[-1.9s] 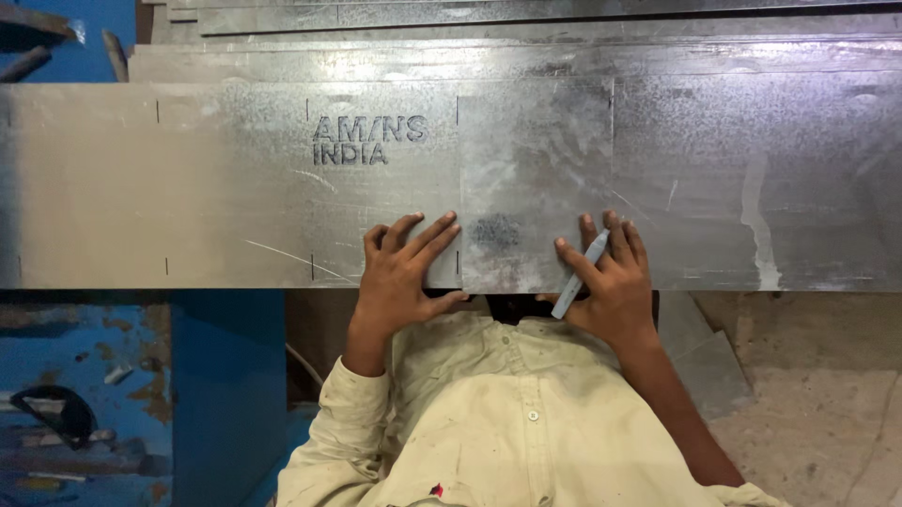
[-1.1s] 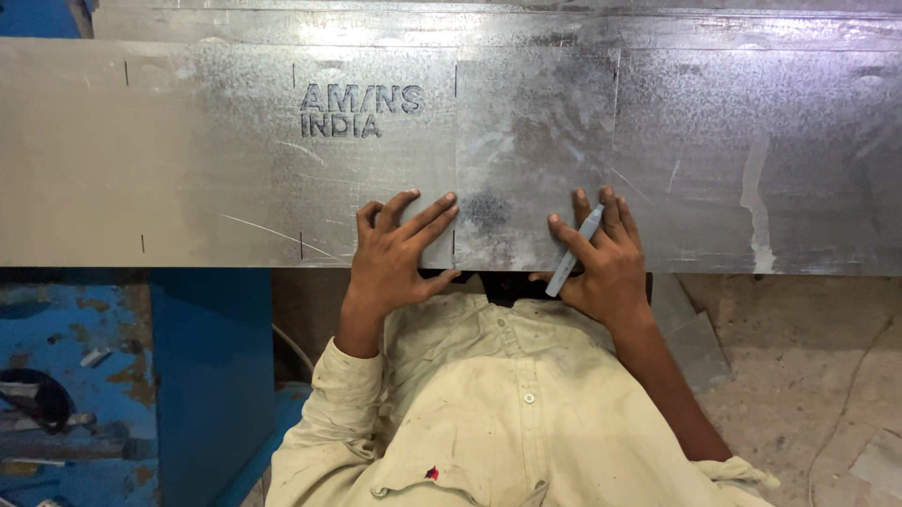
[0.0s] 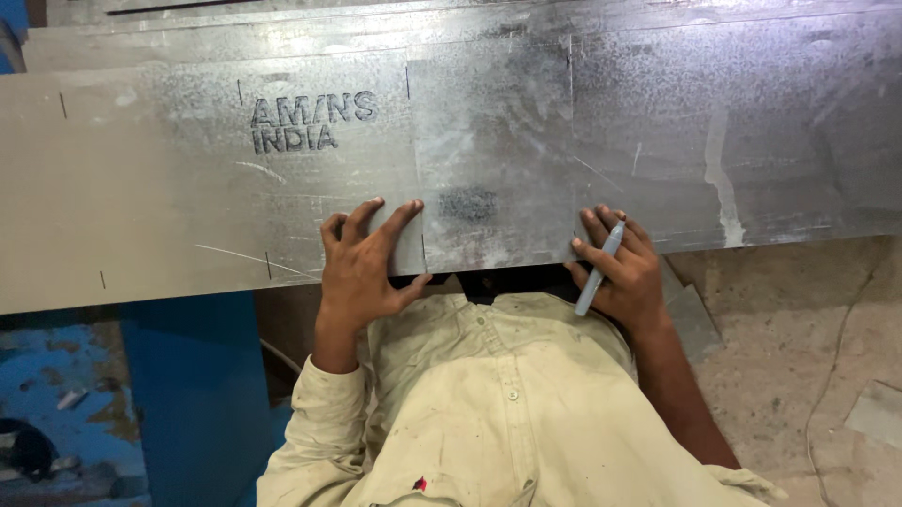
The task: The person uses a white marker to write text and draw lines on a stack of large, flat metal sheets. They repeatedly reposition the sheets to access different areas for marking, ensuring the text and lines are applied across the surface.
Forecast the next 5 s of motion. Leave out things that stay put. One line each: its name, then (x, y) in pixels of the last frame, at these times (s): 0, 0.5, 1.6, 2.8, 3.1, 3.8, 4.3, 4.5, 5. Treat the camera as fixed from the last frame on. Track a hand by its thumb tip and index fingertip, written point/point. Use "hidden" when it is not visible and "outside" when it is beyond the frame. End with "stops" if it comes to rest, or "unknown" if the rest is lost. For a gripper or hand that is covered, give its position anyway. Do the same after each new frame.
white marker pen: (600, 268) (596, 267) (655, 226) (622, 105) (620, 208) (623, 252) (701, 268) (704, 255) (657, 244)
small rectangular metal template plate: (496, 158) (492, 157) (492, 147) (491, 155) (486, 151) (467, 157) (397, 202) stops
long metal sheet stamped AM/NS INDIA: (383, 169) (383, 169) (383, 169) (383, 169) (383, 169) (383, 169) (337, 196) (329, 179) (330, 182)
left hand: (427, 275)/(414, 204) (424, 275)/(406, 202) (436, 269)/(376, 177) (533, 266)/(541, 208) (532, 262)/(538, 203) (522, 254)/(532, 205) (360, 304)/(372, 310) (356, 275)/(377, 273) (313, 272)/(334, 286)
right hand: (571, 261)/(578, 243) (567, 260)/(575, 243) (635, 201)/(627, 186) (590, 83)/(594, 92) (599, 184)/(601, 186) (599, 229)/(601, 221) (663, 285)/(678, 232) (669, 263)/(678, 234) (633, 252)/(630, 218)

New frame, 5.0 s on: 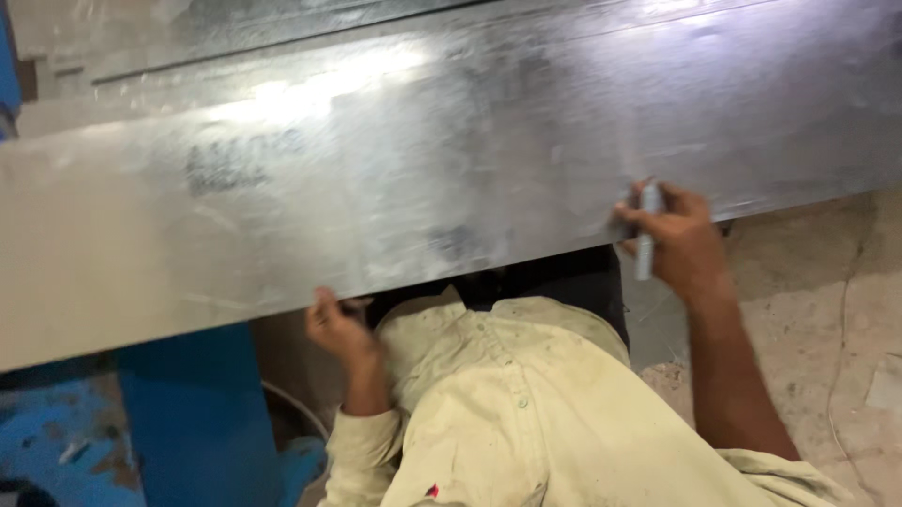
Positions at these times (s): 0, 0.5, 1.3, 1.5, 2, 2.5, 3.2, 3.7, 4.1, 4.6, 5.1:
white marker pen: (647, 231) (572, 235) (576, 236) (574, 239) (552, 269) (538, 277) (543, 269) (540, 268) (546, 265) (609, 257) (605, 255)
small rectangular metal template plate: (423, 169) (423, 169) (495, 162) (484, 162) (471, 166) (466, 170) (464, 170) (463, 179) (461, 178) (485, 159) (489, 150)
long metal sheet stamped AM/NS INDIA: (331, 197) (303, 188) (321, 189) stops
left hand: (319, 288)/(341, 300) (244, 306)/(227, 315) (458, 245)/(419, 200) (454, 283)/(418, 214) (453, 294)/(431, 222) (444, 291)/(428, 223) (445, 282)/(434, 225) (446, 282)/(433, 223) (448, 279)/(434, 220) (439, 281)/(421, 205) (435, 277)/(415, 205)
right hand: (626, 242)/(619, 209) (538, 253)/(551, 213) (537, 265)/(551, 213) (536, 259)/(551, 217) (521, 281)/(528, 244) (510, 277)/(514, 249) (513, 270)/(517, 245) (511, 272)/(516, 246) (514, 276)/(519, 244) (580, 260)/(581, 236) (575, 253)/(576, 234)

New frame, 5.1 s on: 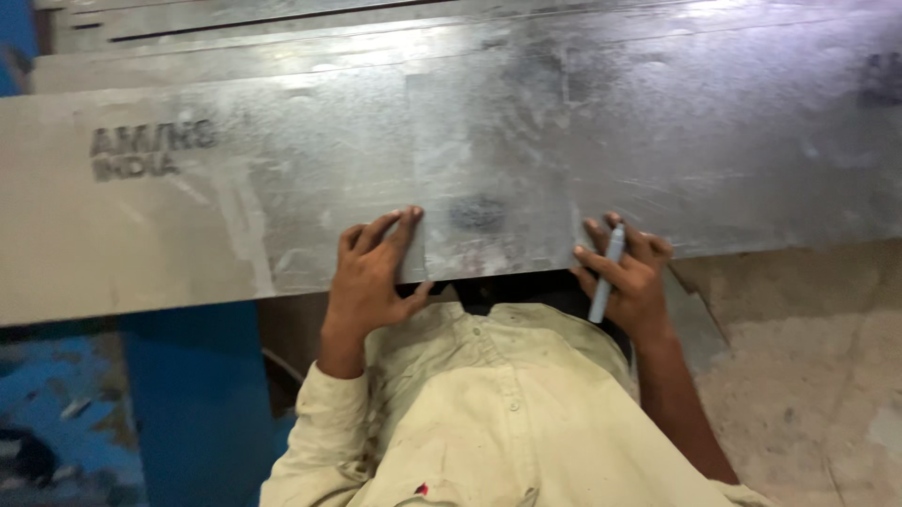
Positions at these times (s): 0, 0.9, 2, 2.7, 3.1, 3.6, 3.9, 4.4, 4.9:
white marker pen: (606, 273) (602, 261) (617, 98) (609, 106) (622, 235) (612, 258) (627, 263) (742, 215) (782, 238)
small rectangular metal template plate: (492, 169) (490, 161) (490, 168) (492, 162) (491, 152) (494, 149) (497, 148) (482, 178) (482, 178)
long metal sheet stamped AM/NS INDIA: (317, 187) (317, 187) (317, 187) (317, 187) (317, 187) (317, 187) (317, 187) (284, 197) (316, 179)
left hand: (428, 282)/(413, 207) (426, 275)/(412, 198) (515, 265)/(546, 192) (522, 259)/(546, 187) (517, 258)/(544, 186) (517, 258)/(548, 183) (523, 255)/(548, 174) (334, 304)/(335, 305) (383, 260)/(392, 280)
right hand: (576, 268)/(578, 249) (572, 259)/(575, 238) (584, 71)/(592, 79) (585, 82)/(594, 96) (600, 210)/(604, 214) (591, 234)/(597, 234) (602, 236)/(608, 236) (694, 182)/(705, 165) (726, 158)/(733, 151)

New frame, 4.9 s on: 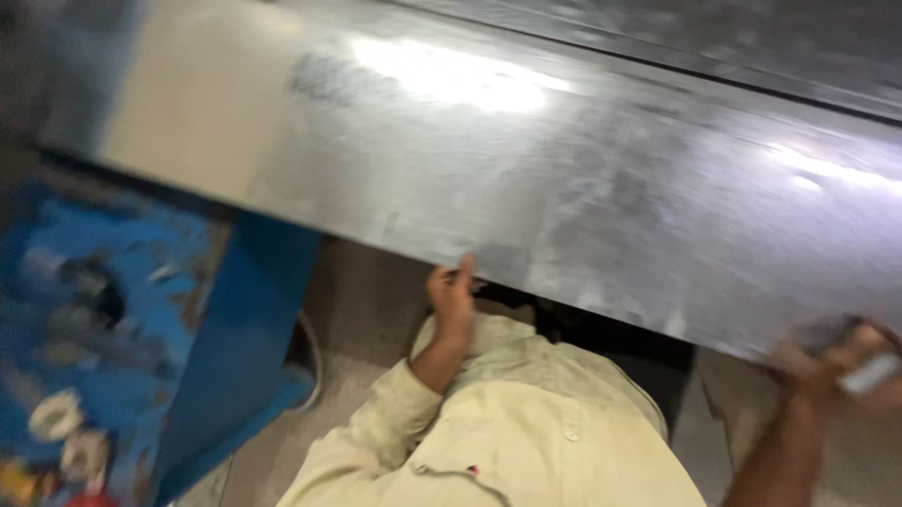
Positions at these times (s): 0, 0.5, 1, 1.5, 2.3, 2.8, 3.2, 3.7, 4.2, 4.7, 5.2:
white marker pen: (871, 372) (894, 369) hidden hidden (885, 369) (744, 273) (701, 347) (690, 322) (690, 313) (691, 307) (709, 327)
small rectangular metal template plate: (623, 211) (623, 211) (623, 211) (623, 211) (623, 211) (567, 191) (664, 251) (667, 225) (666, 220) stops
long metal sheet stamped AM/NS INDIA: (451, 162) (488, 173) (435, 176) (369, 165) (447, 151) (439, 158) stops
left hand: (467, 255)/(467, 277) (429, 252)/(434, 266) (459, 254)/(463, 286) (402, 246)/(415, 271) (420, 237)/(411, 237) (553, 206)/(507, 167) (555, 323)/(554, 245) (546, 314)/(566, 235) (550, 302)/(568, 226) (550, 298)/(566, 223) (549, 295)/(561, 220)
right hand: (834, 277)/(841, 273) outside (781, 170)/(789, 178) unknown

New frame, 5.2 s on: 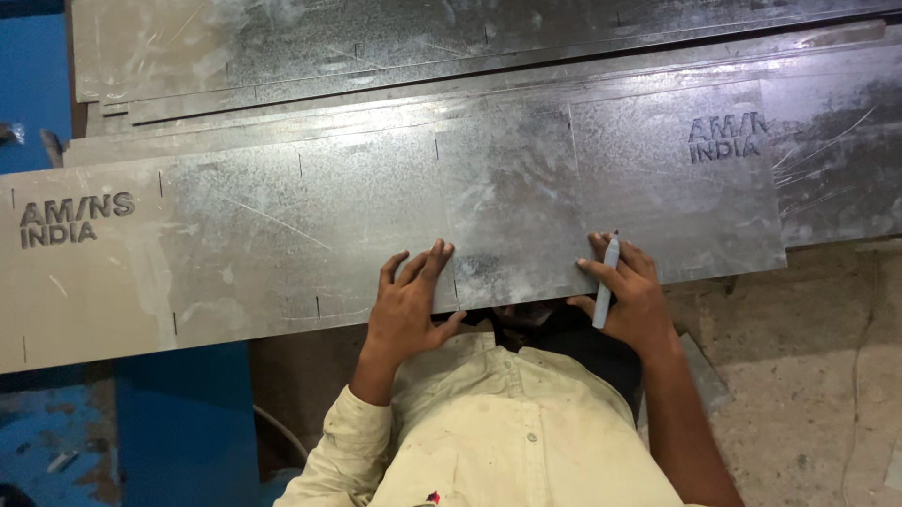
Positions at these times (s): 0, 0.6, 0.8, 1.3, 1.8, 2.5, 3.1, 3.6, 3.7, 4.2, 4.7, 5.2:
white marker pen: (606, 282) (615, 286) (614, 288) (619, 286) (617, 284) (609, 281) (609, 274) (682, 149) (653, 124) (639, 137) (658, 149) (656, 291)
small rectangular metal template plate: (514, 208) (517, 202) (521, 202) (523, 201) (513, 198) (512, 197) (514, 194) (547, 193) (543, 198) (540, 198) (544, 196) (542, 188)
left hand: (461, 309)/(438, 239) (457, 310)/(444, 242) (457, 309)/(438, 238) (459, 310)/(445, 241) (456, 309)/(442, 242) (454, 307)/(436, 239) (456, 303)/(440, 236) (551, 298)/(540, 223) (569, 302)/(570, 231) (556, 297)/(578, 236) stops
right hand: (570, 303)/(582, 260) (586, 306)/(592, 274) (584, 307)/(591, 279) (595, 304)/(593, 275) (589, 302)/(590, 273) (590, 304)/(584, 272) (591, 294)/(587, 263) (680, 131)/(645, 136) (638, 113)/(631, 114) (612, 120)/(616, 119) (632, 130)/(631, 138) (636, 270)/(640, 271)

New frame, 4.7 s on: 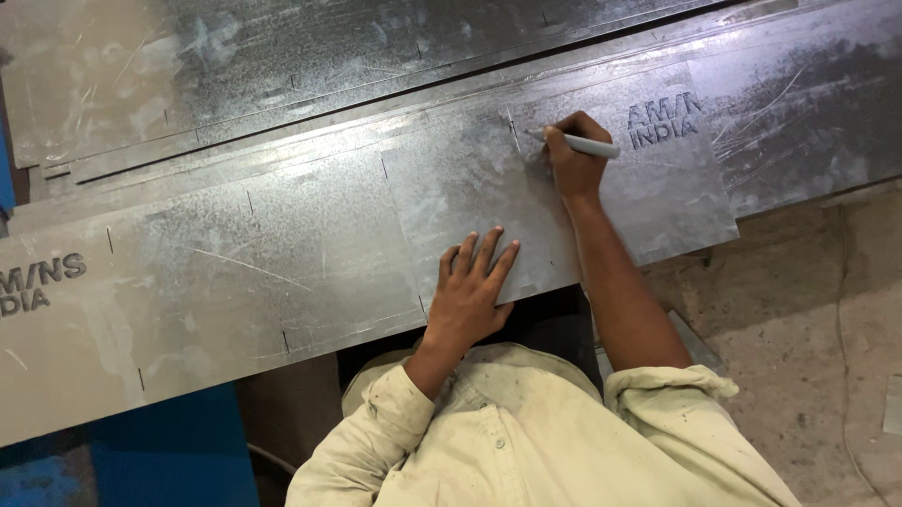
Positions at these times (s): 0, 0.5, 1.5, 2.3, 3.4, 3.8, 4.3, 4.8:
white marker pen: (578, 144) (600, 284) (644, 266) (615, 261) (648, 262) stops
small rectangular metal template plate: (467, 214) (459, 208) (457, 210) (539, 186) (563, 184) stops
left hand: (505, 305)/(514, 242) (504, 300)/(511, 240) (472, 310)/(425, 240) (558, 298)/(549, 201) (521, 292)/(509, 218) (527, 290)/(506, 216) stops
right hand: (549, 129)/(550, 137) (577, 266)/(582, 266) (615, 253)/(619, 232) (583, 285)/(586, 240) (614, 257)/(633, 250) (616, 261)/(637, 246) (605, 261)/(631, 245) (608, 263)/(634, 245)

